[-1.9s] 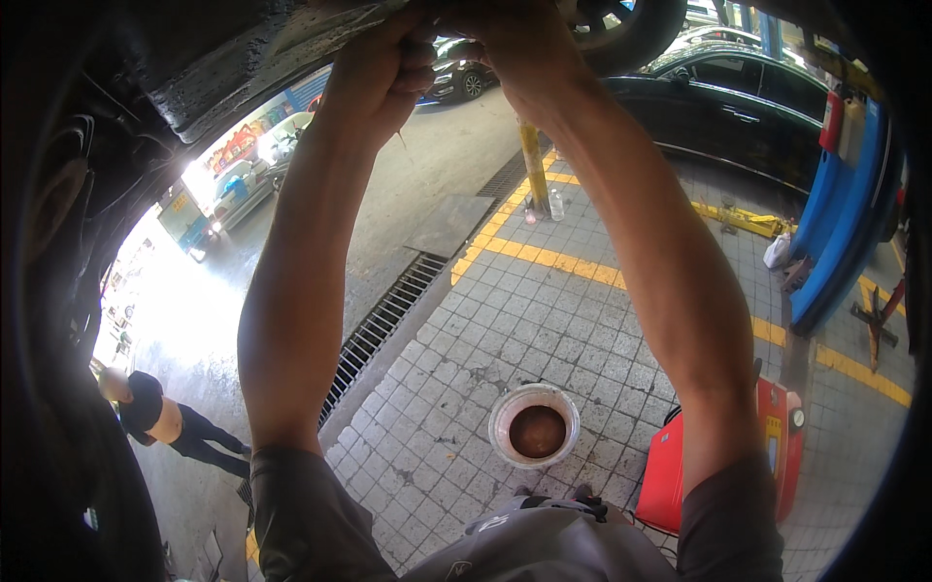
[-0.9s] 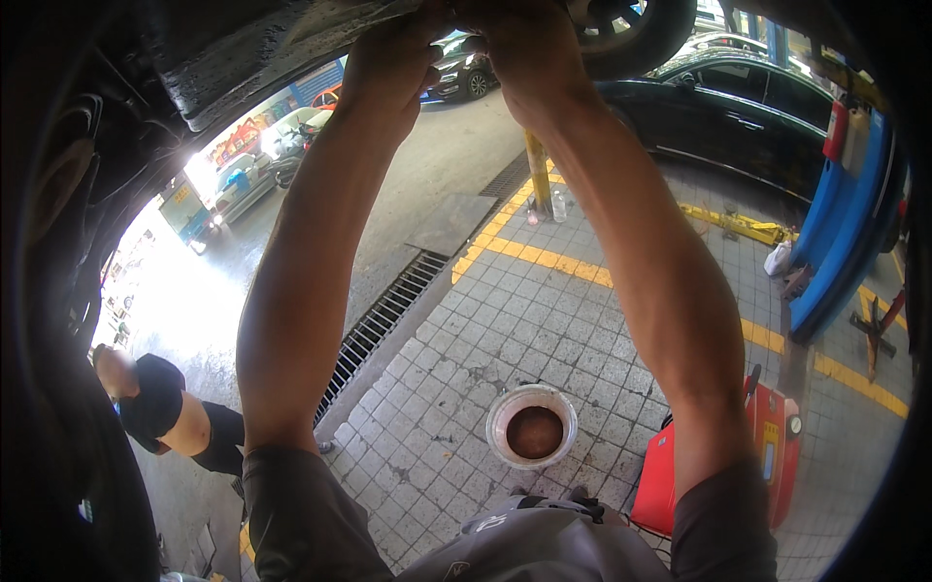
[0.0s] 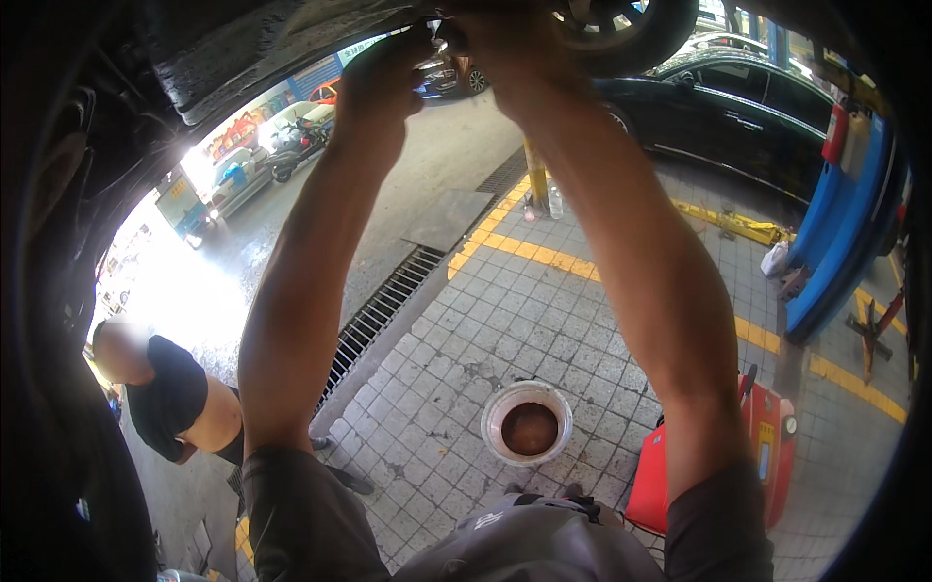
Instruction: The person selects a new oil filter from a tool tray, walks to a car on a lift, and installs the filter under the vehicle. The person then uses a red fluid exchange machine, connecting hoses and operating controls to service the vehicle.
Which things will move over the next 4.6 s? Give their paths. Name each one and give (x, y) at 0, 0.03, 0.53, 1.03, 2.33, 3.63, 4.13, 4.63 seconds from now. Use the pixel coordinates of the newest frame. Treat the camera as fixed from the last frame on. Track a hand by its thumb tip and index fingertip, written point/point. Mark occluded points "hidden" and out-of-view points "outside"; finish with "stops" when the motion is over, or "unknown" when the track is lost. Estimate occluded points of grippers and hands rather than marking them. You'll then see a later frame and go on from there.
small black drain plug: (409, 36) (409, 36) (404, 71) (422, 104) hidden hidden hidden hidden
left hand: (420, 40)/(424, 43) (412, 46)/(417, 49) (401, 80)/(413, 80) (418, 116)/(427, 119) (418, 21)/(426, 24) (419, 5)/(427, 8) unknown
right hand: outside/(445, 8) (442, 0)/(443, 11) (447, 8)/(437, 10) (451, 16)/(438, 4) (457, 6)/(440, 8) outside/(443, 2) unknown

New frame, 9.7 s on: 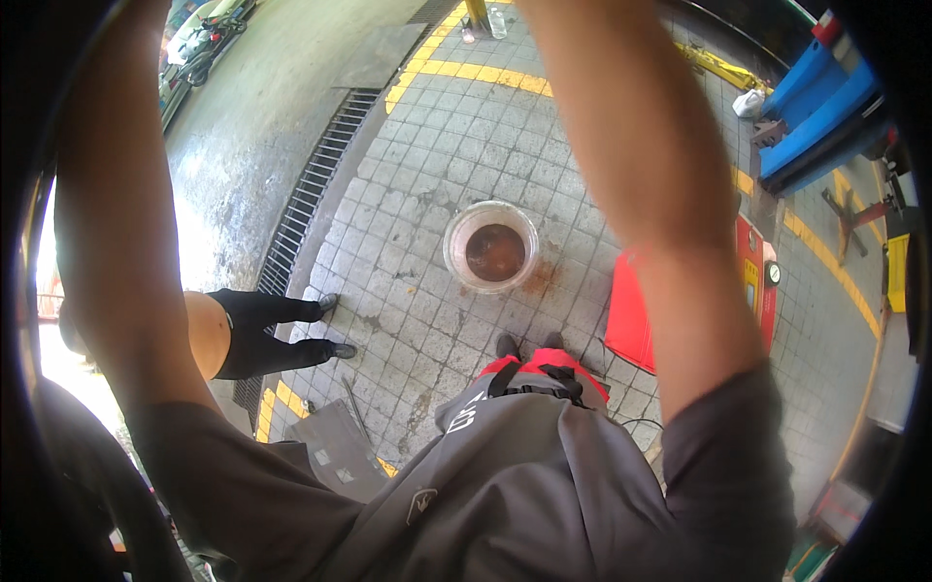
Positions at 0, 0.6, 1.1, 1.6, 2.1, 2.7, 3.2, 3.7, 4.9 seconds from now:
small black drain plug: hidden hidden hidden hidden hidden hidden (437, 218) (434, 216) (422, 200)
metal hose adapter fitting: hidden hidden hidden hidden hidden hidden hidden (510, 194) (496, 180)
right hand: outside (457, 125)/(456, 141) (461, 154)/(464, 166) (456, 154)/(448, 165) (480, 148)/(471, 166) (521, 95)/(501, 115) (528, 185)/(517, 194) (512, 175)/(500, 180) (492, 180)/(483, 174)

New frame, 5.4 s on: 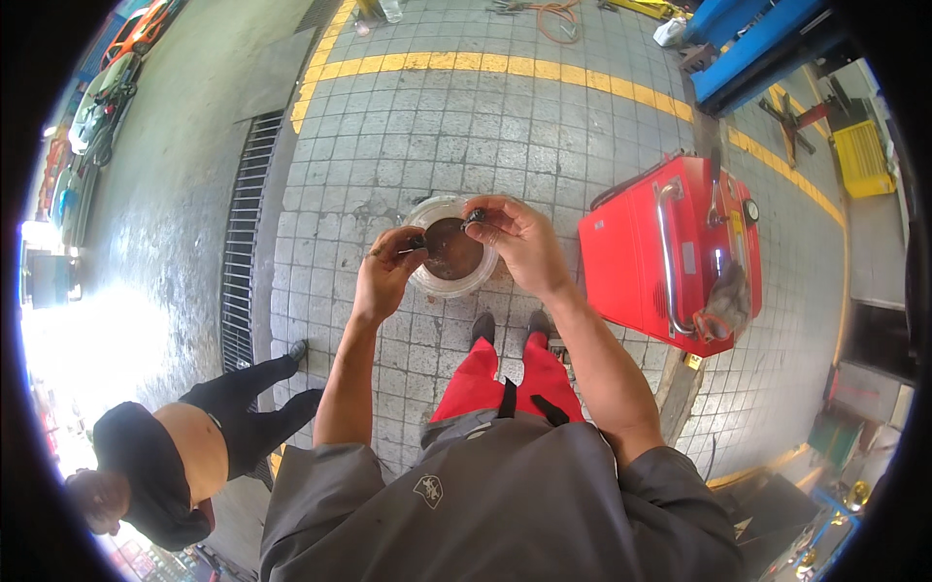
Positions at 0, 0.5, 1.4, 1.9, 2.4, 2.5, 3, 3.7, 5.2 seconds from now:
small black drain plug: (415, 242) (424, 234) (451, 260) (556, 282) (663, 300) (663, 298) (674, 231) (702, 185) (704, 188)
metal hose adapter fitting: (475, 217) (470, 219) (575, 365) (602, 477) (609, 478) (607, 481) (620, 471) (603, 484) (550, 298)
left hand: (422, 252)/(419, 232) (431, 247)/(429, 222) (448, 268)/(450, 256) (548, 283)/(549, 266) (639, 289)/(647, 271) (637, 287)/(646, 268) (657, 224)/(661, 202) (688, 187)/(689, 169) (538, 307)/(546, 278)
right hand: (471, 231)/(466, 208) (473, 232)/(474, 202) (571, 374)/(581, 362) (603, 471)/(605, 471) (608, 477)/(610, 475) (607, 478)/(608, 477) (620, 468)/(622, 465) (608, 476)/(608, 476) (556, 309)/(560, 286)

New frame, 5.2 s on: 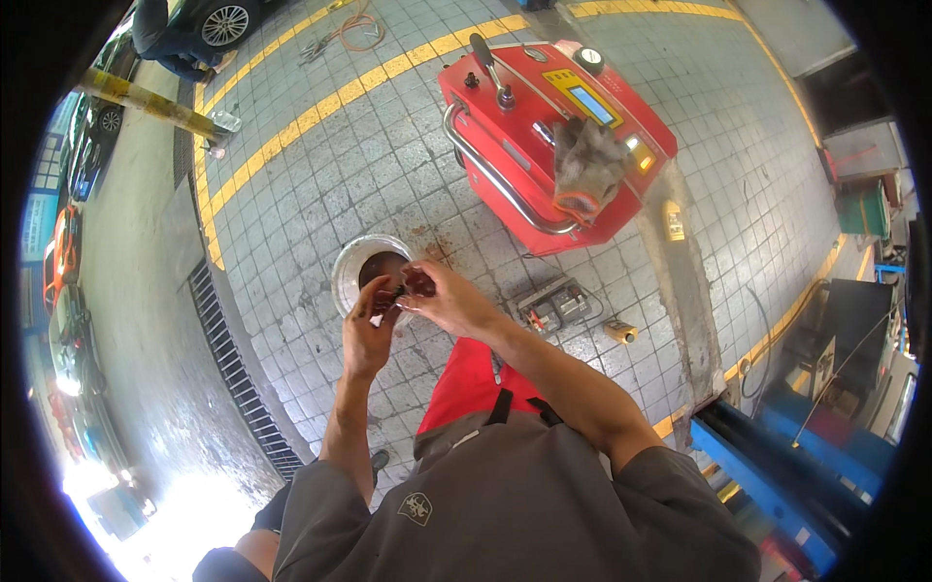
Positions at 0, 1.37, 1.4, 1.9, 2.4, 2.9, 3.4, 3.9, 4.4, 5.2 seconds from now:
metal hose adapter fitting: (398, 291) (344, 43) (350, 34) outside (457, 28) (411, 72) (440, 90) (445, 92) stops
black hose with metal coupler: hidden hidden hidden (470, 56) (470, 56) (470, 56) (470, 56) (464, 64) (461, 78) (462, 70)
left hand: (397, 305)/(386, 276) (343, 44)/(340, 41) (351, 35)/(348, 32) (420, 2)/outside (447, 28)/(462, 27) (411, 55)/(424, 63) (425, 85)/(434, 90) (434, 98)/(446, 102) (435, 113)/(454, 111) (445, 109)/(468, 107)
right hand: (399, 300)/(401, 275) (364, 45)/(380, 40) (369, 38)/(385, 35) (415, 12)/(432, 12) (446, 27)/(461, 31) (407, 70)/(420, 79) (431, 92)/(442, 94) (437, 93)/(450, 97) (439, 97)/(443, 109) (444, 92)/(452, 107)

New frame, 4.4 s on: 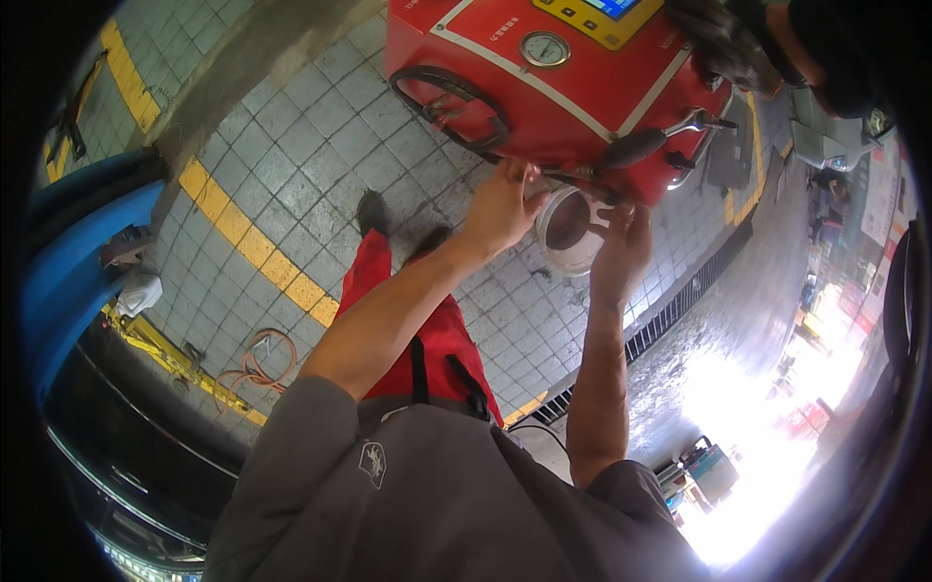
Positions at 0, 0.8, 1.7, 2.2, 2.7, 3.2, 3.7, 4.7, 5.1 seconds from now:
metal hose adapter fitting: (612, 202) (620, 196) (616, 204) (603, 194) (601, 193) (547, 241) (525, 278) (555, 268) (576, 266)
black hose with metal coupler: (550, 176) (549, 177) (559, 173) (552, 173) (561, 171) (490, 184) (445, 196) (423, 171) (446, 172)
left hand: (545, 202)/(532, 178) (566, 190)/(551, 159) (572, 182)/(572, 166) (570, 178)/(570, 165) (578, 176)/(570, 160) (525, 218)/(526, 201) (399, 211)/(402, 203) (450, 198)/(446, 192) (498, 197)/(494, 191)
right hand: (624, 202)/(618, 193) (626, 197)/(636, 183) (632, 219)/(646, 204) (612, 216)/(623, 198) (603, 217)/(615, 193) (555, 252)/(559, 229) (530, 286)/(531, 268) (564, 273)/(562, 262) (583, 274)/(581, 262)

